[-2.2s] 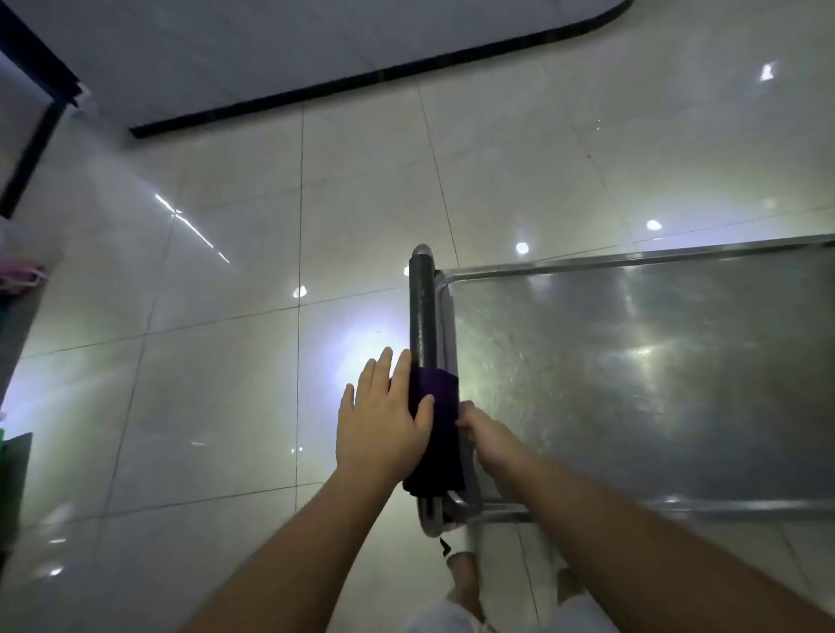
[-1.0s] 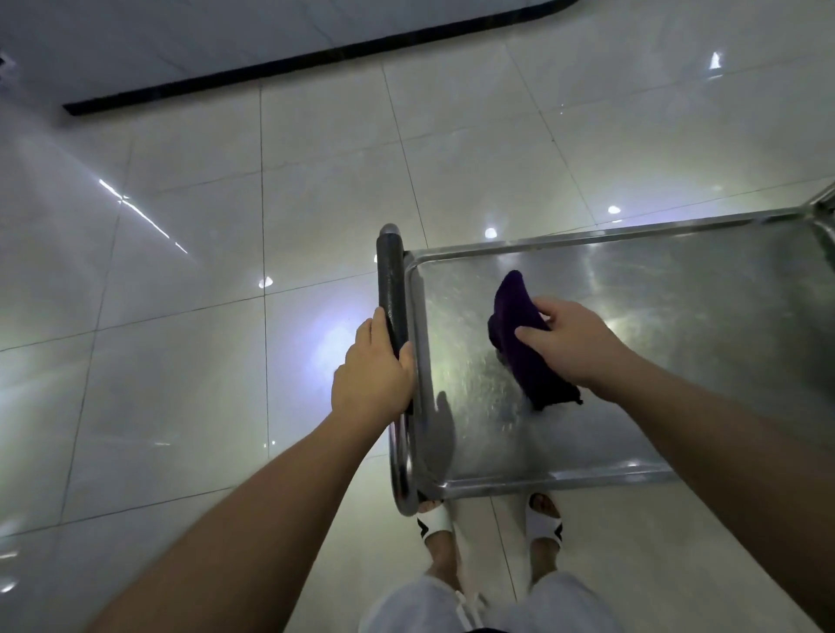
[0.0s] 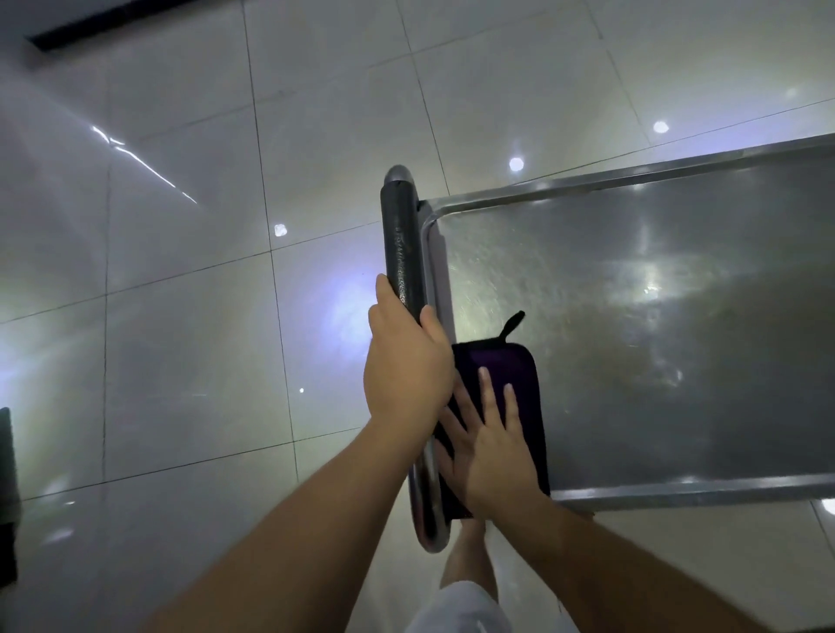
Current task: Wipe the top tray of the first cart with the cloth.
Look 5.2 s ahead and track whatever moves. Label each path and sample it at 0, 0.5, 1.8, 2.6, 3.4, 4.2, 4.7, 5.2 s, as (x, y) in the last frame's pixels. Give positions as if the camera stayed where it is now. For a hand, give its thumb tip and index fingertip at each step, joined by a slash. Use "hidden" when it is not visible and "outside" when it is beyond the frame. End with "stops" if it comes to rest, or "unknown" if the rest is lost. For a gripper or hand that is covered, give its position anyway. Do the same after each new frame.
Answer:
dark purple cloth: (493, 424) (483, 219) (598, 220) (734, 411) (791, 318) (491, 444) (783, 323) (468, 352)
left hand: (419, 305)/(378, 272) (422, 304)/(376, 270) (471, 310)/(421, 255) (471, 310)/(417, 255) (458, 317)/(416, 254) (457, 315)/(418, 253) (457, 317)/(417, 255) (455, 310)/(417, 253)
right hand: (437, 439)/(436, 391) (449, 231)/(452, 194) (556, 232)/(559, 195) (691, 440)/(673, 388) (744, 344)/(733, 297) (458, 477)/(441, 429) (723, 324)/(749, 287) (425, 378)/(413, 329)

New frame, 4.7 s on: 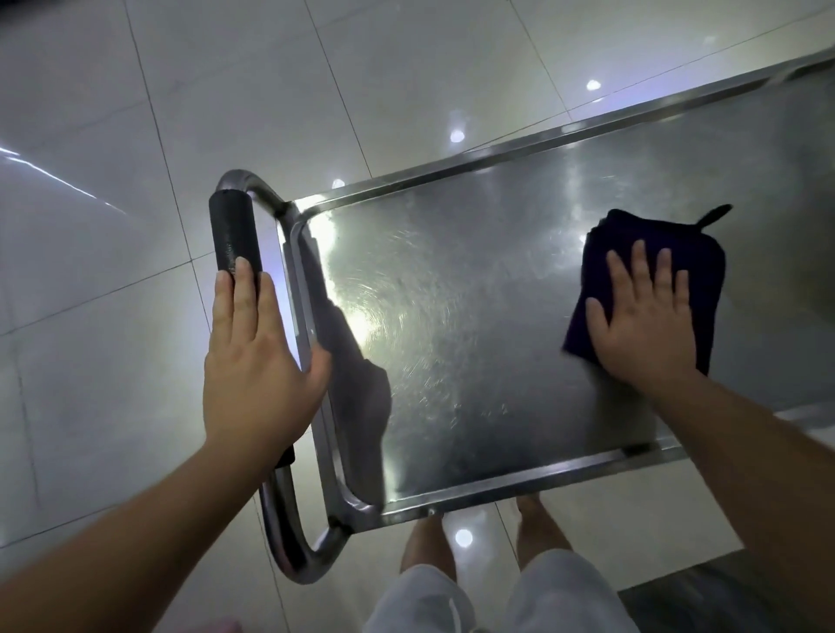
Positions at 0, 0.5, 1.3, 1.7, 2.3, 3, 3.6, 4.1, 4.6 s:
dark purple cloth: (648, 292) (346, 363) (543, 219) (347, 273) (617, 151) (356, 297) (605, 251) (682, 387) (691, 389)
left hand: (310, 334)/(251, 274) (301, 328)/(249, 272) (315, 331)/(261, 273) (320, 330)/(272, 267) (323, 325)/(272, 271) (318, 325)/(266, 269) (323, 324)/(265, 268) (316, 325)/(263, 266) (358, 352)/(354, 286)
right hand: (595, 300)/(620, 258) (298, 399)/(283, 347) (492, 222)/(518, 183) (300, 307)/(290, 263) (570, 143)/(613, 112) (314, 331)/(300, 290) (553, 267)/(556, 223) (631, 416)/(620, 367) (638, 413)/(621, 357)

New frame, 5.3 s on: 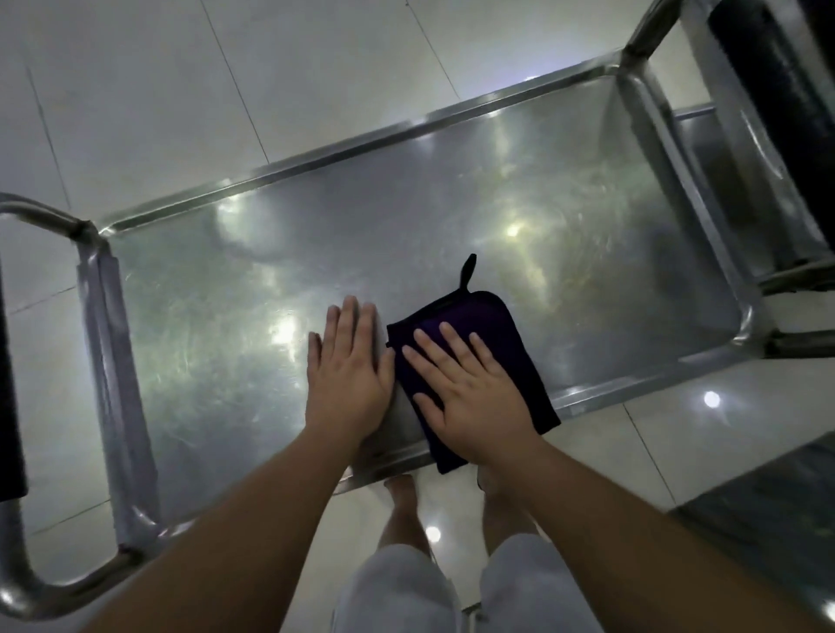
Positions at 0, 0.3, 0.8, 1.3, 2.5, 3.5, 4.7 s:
dark purple cloth: (470, 376) (633, 315) (536, 336) (650, 189) (541, 167) (665, 193) (626, 344)
right hand: (422, 393)/(413, 345) (578, 323)/(576, 277) (481, 344)/(484, 297) (598, 186)/(609, 150) (494, 164)/(507, 126) (612, 201)/(611, 162) (579, 372)/(570, 326)

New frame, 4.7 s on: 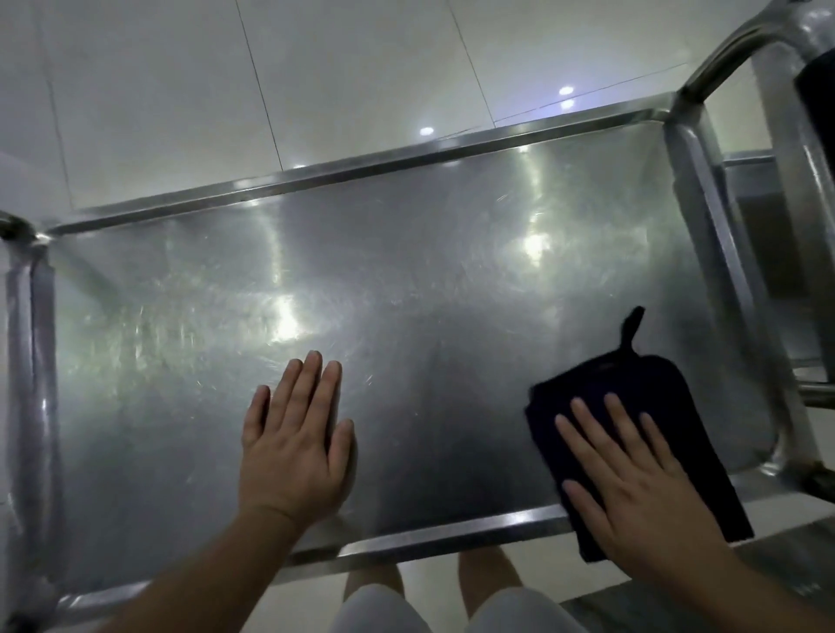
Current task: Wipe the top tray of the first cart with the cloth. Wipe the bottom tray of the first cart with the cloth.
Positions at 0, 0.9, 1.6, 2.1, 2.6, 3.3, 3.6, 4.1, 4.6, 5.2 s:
dark purple cloth: (634, 454) (504, 419) (421, 194) (461, 462) (459, 474) (415, 588) outside outside outside outside
left hand: (344, 418)/(327, 365) (343, 418)/(328, 363) (344, 417)/(328, 363) (341, 417)/(324, 362) (337, 416)/(324, 361) (311, 450)/(311, 380) (233, 536)/(250, 457) outside outside outside
right hand: (573, 476)/(571, 415) (447, 428)/(451, 369) (363, 204)/(375, 153) (399, 508)/(402, 434) (399, 559)/(418, 445) (373, 580)/(373, 564) (334, 589)/(337, 596) outside outside outside

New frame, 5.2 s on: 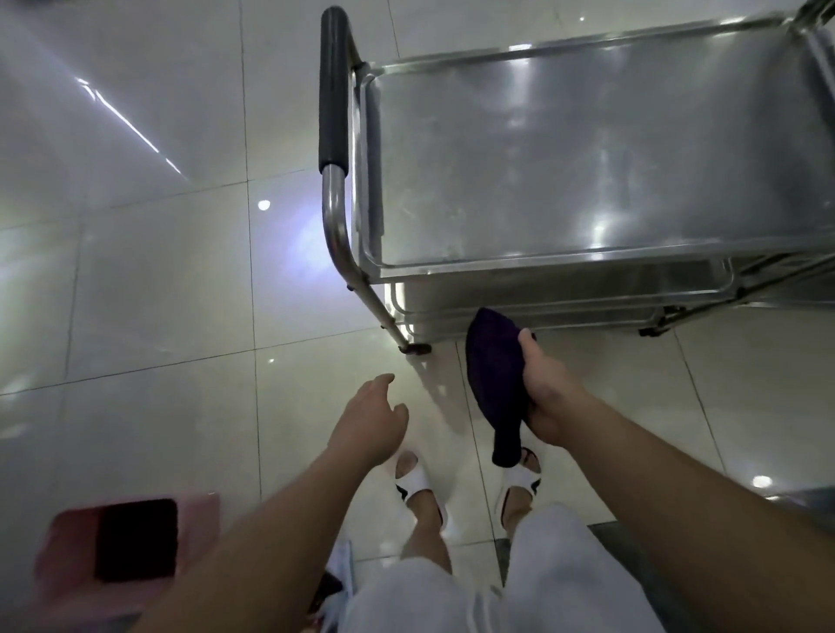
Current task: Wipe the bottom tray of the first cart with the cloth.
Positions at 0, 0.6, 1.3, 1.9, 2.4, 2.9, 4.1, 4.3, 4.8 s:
dark purple cloth: (497, 378) (467, 349) (447, 287) (416, 296) (406, 273) (546, 263) (571, 281) (521, 269) (418, 258)
left hand: (398, 401)/(388, 370) (395, 363)/(380, 345) (387, 300)/(382, 292) (383, 288)/(382, 298) (379, 289)/(377, 298) (380, 294)/(379, 297) (382, 296)/(380, 301) stops
right hand: (520, 331)/(493, 362) (482, 316)/(468, 335) (460, 266)/(448, 274) (388, 303)/(385, 280) (383, 274)/(380, 252) (526, 252)/(536, 233) (540, 274)/(557, 254) (492, 262)/(507, 241) (393, 265)/(392, 243)

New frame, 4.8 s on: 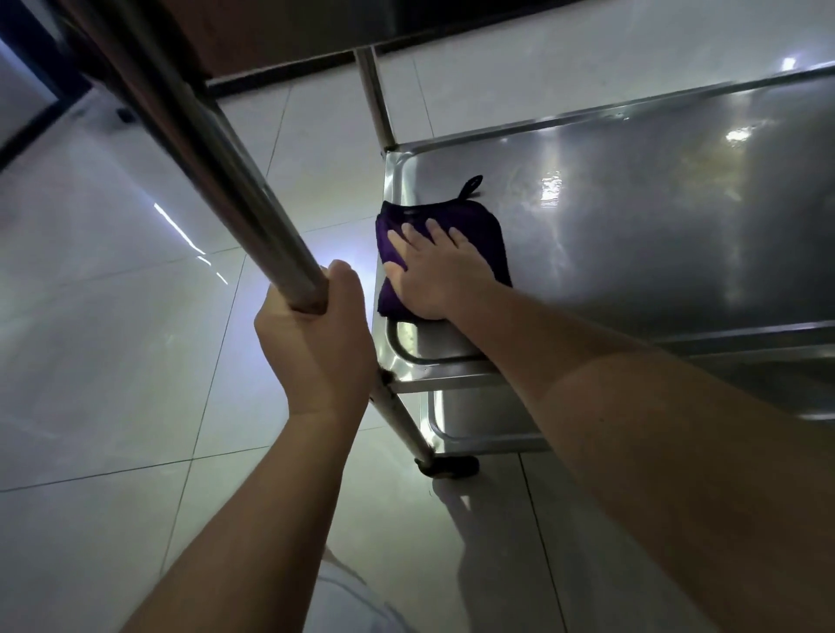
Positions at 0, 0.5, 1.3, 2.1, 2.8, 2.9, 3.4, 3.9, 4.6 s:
dark purple cloth: (442, 256) (573, 296) (570, 290) outside (827, 269) (829, 269) outside outside outside
left hand: (329, 270)/(325, 308) (335, 274)/(337, 302) (332, 275)/(343, 296) (377, 371)/(345, 371) (694, 285)/(683, 260) (701, 275)/(682, 252) (708, 276)/(691, 277) (701, 280)/(670, 243) (719, 279)/(671, 246)
right hand: (390, 263)/(393, 229) (520, 305)/(511, 263) (520, 303)/(513, 257) (784, 277)/(759, 227) (735, 264)/(728, 217) (740, 264)/(730, 218) outside outside outside

